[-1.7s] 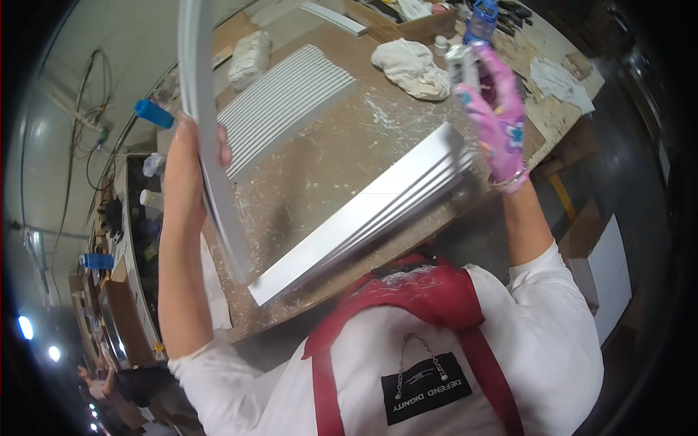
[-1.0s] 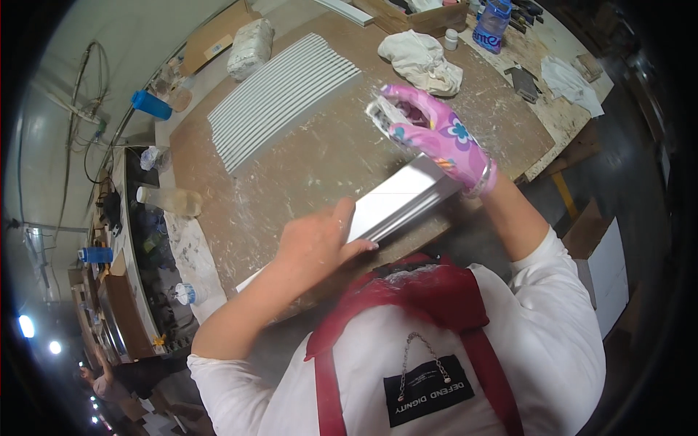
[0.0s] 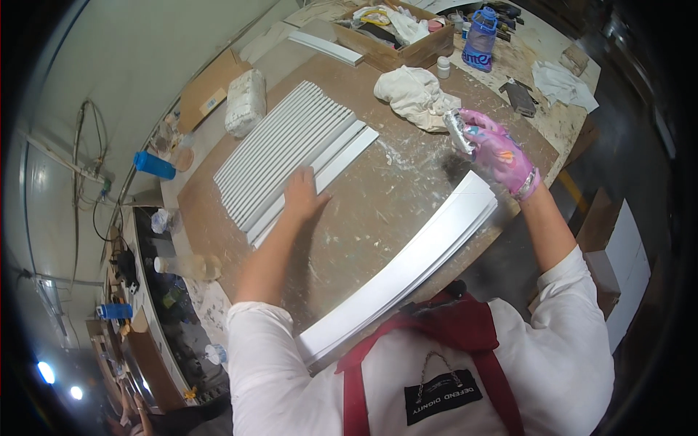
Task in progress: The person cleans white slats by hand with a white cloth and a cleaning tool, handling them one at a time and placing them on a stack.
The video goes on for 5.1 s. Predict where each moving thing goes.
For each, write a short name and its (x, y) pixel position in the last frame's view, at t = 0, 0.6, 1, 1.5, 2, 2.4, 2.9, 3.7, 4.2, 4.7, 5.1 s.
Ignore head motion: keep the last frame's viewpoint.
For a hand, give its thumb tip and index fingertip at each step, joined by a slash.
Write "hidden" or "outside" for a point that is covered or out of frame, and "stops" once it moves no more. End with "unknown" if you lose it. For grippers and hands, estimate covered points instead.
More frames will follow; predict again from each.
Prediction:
small paste-covered cleaning tool: (458, 133) (458, 138) (471, 114) (464, 122) (457, 78) (386, 69) (370, 140) (343, 188) (293, 215) (546, 112) (417, 199)
white slat: (406, 265) (406, 265) (406, 265) (406, 265) (406, 265) (406, 265) (406, 265) (406, 265) (406, 265) (406, 265) (367, 290)
white slat: (305, 174) (322, 178) (323, 160) (334, 198) (306, 186) (303, 194) (201, 196) (201, 176) (245, 145) (252, 202) (365, 295)
white slat: (316, 183) (323, 192) (332, 197) stops
left hand: (325, 193)/(309, 170) (328, 192)/(317, 177) (318, 196)/(306, 161) (319, 233)/(312, 187) (300, 236)/(289, 189) (304, 232)/(300, 188) (141, 149)/(168, 124) (161, 174)/(169, 159) (219, 143)/(228, 127) (252, 233)/(247, 211) (391, 301)/(367, 261)
right hand: (467, 130)/(455, 117) (471, 151)/(457, 136) (475, 127)/(470, 92) (484, 155)/(466, 102) (460, 96)/(451, 54) (405, 97)/(398, 51) (388, 166)/(371, 100) (360, 207)/(348, 172) (326, 233)/(308, 214) (536, 142)/(552, 99) (425, 220)/(420, 174)

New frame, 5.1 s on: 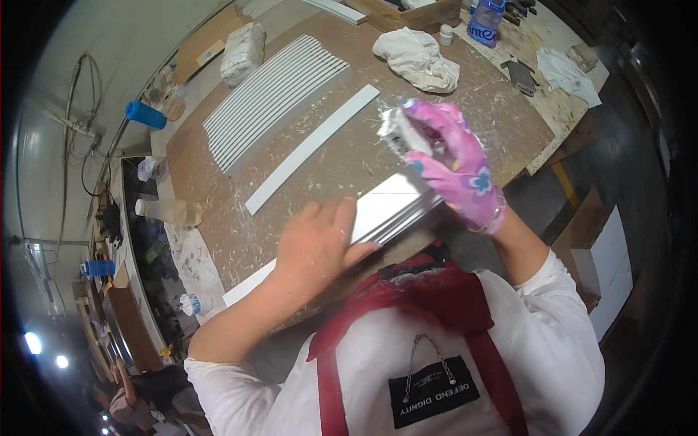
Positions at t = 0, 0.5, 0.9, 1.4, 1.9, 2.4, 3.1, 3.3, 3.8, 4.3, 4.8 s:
small paste-covered cleaning tool: (404, 133) (491, 69) (450, 55) (409, 45) (403, 61) (405, 37) (397, 67) (397, 62) (406, 42) (402, 40) (386, 25)
white slat: (344, 226) (374, 206) stops
white slat: (340, 226) (372, 205) stops
white slat: (308, 146) (315, 138) (317, 127) (313, 148) (299, 135) (295, 141) (291, 143) (290, 143) (290, 141) (290, 141) (274, 125)
left hand: (369, 247)/(347, 201) (324, 148)/(311, 134) (317, 158)/(307, 126) (313, 167)/(300, 145) (298, 159)/(282, 137) (289, 165)/(275, 142) unknown
right hand: (411, 156)/(409, 107) (500, 72)/(499, 48) (462, 74)/(452, 39) (431, 66)/(410, 29) (429, 71)/(409, 30) (420, 66)/(401, 33) (417, 72)/(402, 39) (414, 71)/(401, 44) (414, 61)/(404, 29) (421, 56)/(405, 17) (402, 49)/(390, 4)

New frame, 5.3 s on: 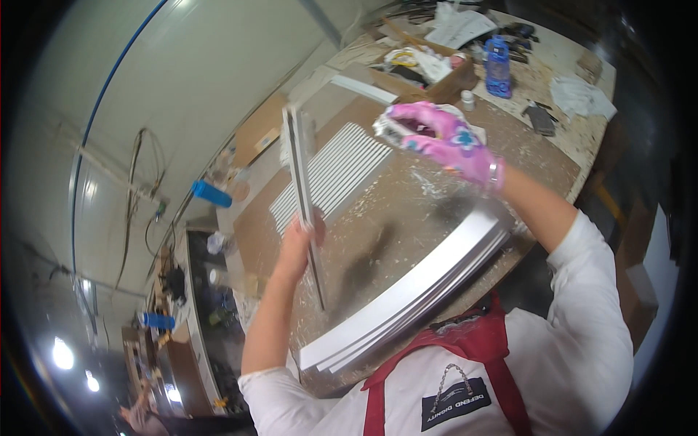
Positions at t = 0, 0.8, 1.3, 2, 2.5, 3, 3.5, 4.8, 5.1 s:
small paste-covered cleaning tool: (393, 131) (364, 238) (375, 206) (486, 115) (395, 133) (499, 97) (479, 162) (457, 128) (482, 114)
white slat: (304, 202) (286, 188) (284, 179) (270, 198) (362, 261) (379, 260) (421, 270) (399, 303) (417, 295)
left hand: (312, 218)/(320, 215) (236, 173)/(240, 169) (251, 179)/(259, 168) (267, 188)/(278, 179) (367, 256)/(375, 246) (371, 274)/(374, 266) (417, 280)/(411, 253) (385, 331)/(379, 289) (384, 341)/(382, 295)
right hand: (407, 138)/(392, 113) (390, 247)/(369, 234) (399, 220)/(381, 188) (490, 128)/(490, 89) (428, 150)/(409, 97) (513, 112)/(505, 87) (490, 160)/(481, 145) (499, 153)/(472, 121) (512, 144)/(495, 117)

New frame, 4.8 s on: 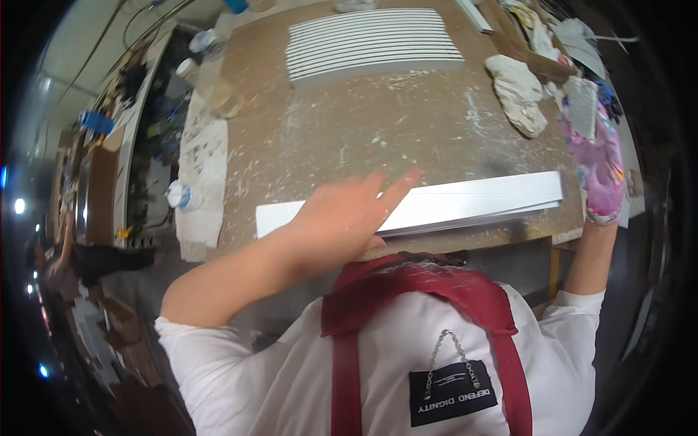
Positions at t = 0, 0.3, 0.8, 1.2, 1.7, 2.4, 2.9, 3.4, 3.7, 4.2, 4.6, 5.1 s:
small paste-covered cleaning tool: (581, 107) (594, 118) (595, 139) (574, 151) (557, 142) (524, 127) (525, 94) (543, 96) (570, 52) (536, 80) (522, 70) (553, 73)
white slat: (414, 207) (436, 210) (430, 129) (415, 193) (425, 193) (425, 193) (425, 193) hidden hidden hidden hidden hidden
white slat: hidden hidden hidden hidden hidden (388, 98) (407, 91) (401, 57) (435, 61) (341, 10) (342, 21) (362, 17)
left hand: (381, 231)/(411, 177) (369, 241)/(401, 186) (360, 160)/(369, 121) (379, 202)/(387, 178) (379, 86)/(376, 57) (392, 104)/(395, 88) (404, 105)/(410, 77) (402, 71)/(403, 44) (432, 78)/(430, 59) outside outside outside
right hand: (596, 157)/(595, 116) (593, 160)/(603, 132) (607, 152)/(603, 134) (587, 161)/(581, 145) (571, 148)/(564, 136) (536, 128)/(528, 119) (527, 95)/(524, 78) (547, 103)/(542, 82) (569, 67)/(577, 43) (537, 105)/(549, 58) (517, 106)/(526, 67) (542, 106)/(575, 60)

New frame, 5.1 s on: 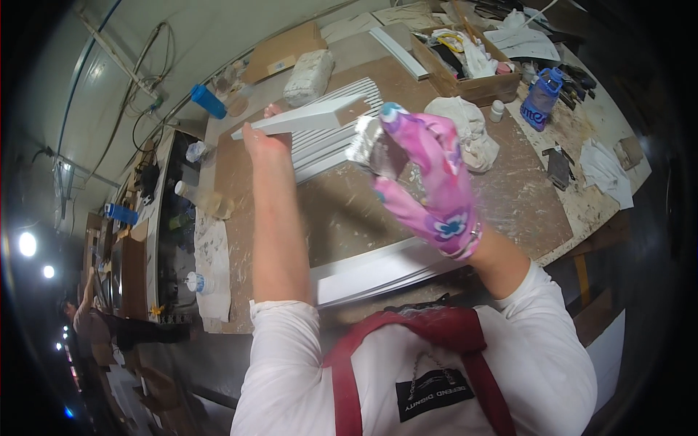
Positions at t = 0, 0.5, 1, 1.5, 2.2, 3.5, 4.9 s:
small paste-covered cleaning tool: (372, 147) (462, 132) (503, 165) (493, 160) (500, 169) (454, 128) (407, 158)
white slat: (294, 120) (274, 141) (350, 251) (373, 260) stops
white slat: (327, 162) (327, 162) (327, 162) (327, 162) (340, 165) (355, 174) (292, 129)
left hand: (242, 124)/(264, 115) (237, 107)/(246, 107) (380, 254)/(380, 231) (379, 246)/(382, 241) (315, 184)/(315, 164) (327, 198)/(330, 178) (254, 95)/(275, 97)
right hand: (380, 181)/(389, 118) (461, 137)/(468, 105) (502, 168)/(507, 143) (497, 164)/(497, 139) (503, 167)/(506, 148) (460, 140)/(451, 115) (412, 168)/(410, 131)

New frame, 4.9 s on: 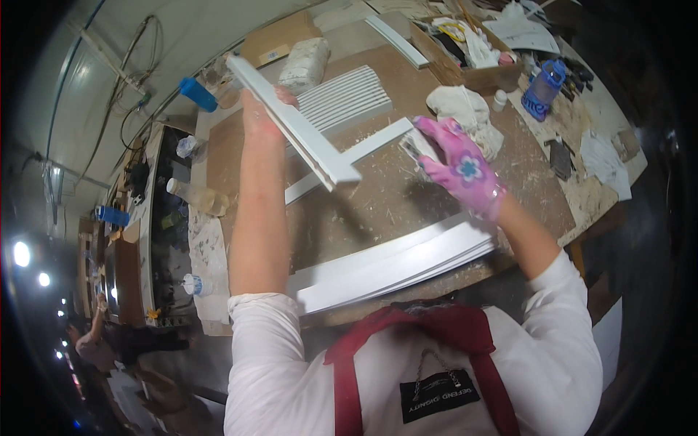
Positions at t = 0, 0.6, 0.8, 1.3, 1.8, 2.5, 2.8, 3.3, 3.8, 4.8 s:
small paste-covered cleaning tool: (419, 148) (375, 189) (434, 134) (432, 141) (498, 153) (487, 150) (464, 139) (459, 98) (426, 145) (433, 153)
white slat: (289, 120) (307, 115) (300, 125) (277, 153) (388, 254) (379, 253) stops
white slat: (347, 157) (347, 157) (347, 157) (347, 157) (347, 157) (361, 157) (376, 169) (371, 146) (294, 142) (304, 112)
left hand: (248, 84)/(271, 86) (273, 90)/(271, 89) (265, 91)/(259, 91) (259, 95)/(266, 96) (372, 254)/(379, 237) (351, 175)/(346, 157) (342, 198)/(342, 172) (331, 186)/(333, 159) (261, 71)/(282, 86) (253, 85)/(268, 85)
right hand: (424, 159)/(421, 120) (403, 202)/(381, 179) (438, 161)/(432, 124) (446, 155)/(440, 122) (501, 164)/(505, 130) (494, 154)/(493, 131) (474, 151)/(463, 119) (464, 115)/(465, 79) (434, 159)/(432, 121) (445, 177)/(445, 139)

